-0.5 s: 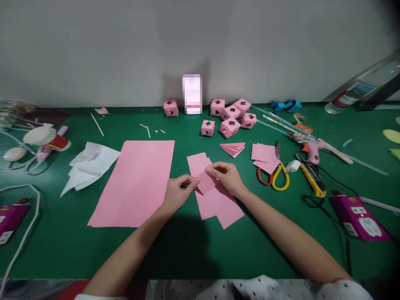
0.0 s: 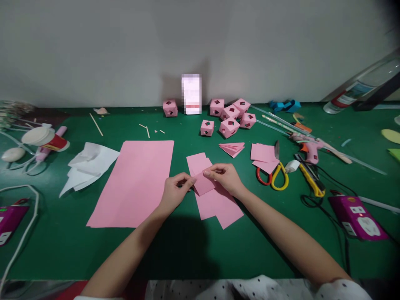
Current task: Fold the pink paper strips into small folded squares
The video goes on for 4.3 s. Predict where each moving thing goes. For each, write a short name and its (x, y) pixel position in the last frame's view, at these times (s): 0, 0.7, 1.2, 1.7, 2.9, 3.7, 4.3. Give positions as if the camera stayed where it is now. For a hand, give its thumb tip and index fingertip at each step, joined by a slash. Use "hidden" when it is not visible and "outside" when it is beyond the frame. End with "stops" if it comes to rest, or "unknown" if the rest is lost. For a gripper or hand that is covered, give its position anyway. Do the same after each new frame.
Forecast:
folded pink paper strip: (204, 183) (204, 185) (203, 191) (201, 195) (203, 192) (200, 184) (201, 189)
right hand: (204, 173)/(205, 173) (206, 172)/(205, 174) (204, 175)/(203, 179) (203, 183)/(200, 185) (205, 183)/(203, 184) (206, 172)/(204, 173) (203, 179)/(202, 179)

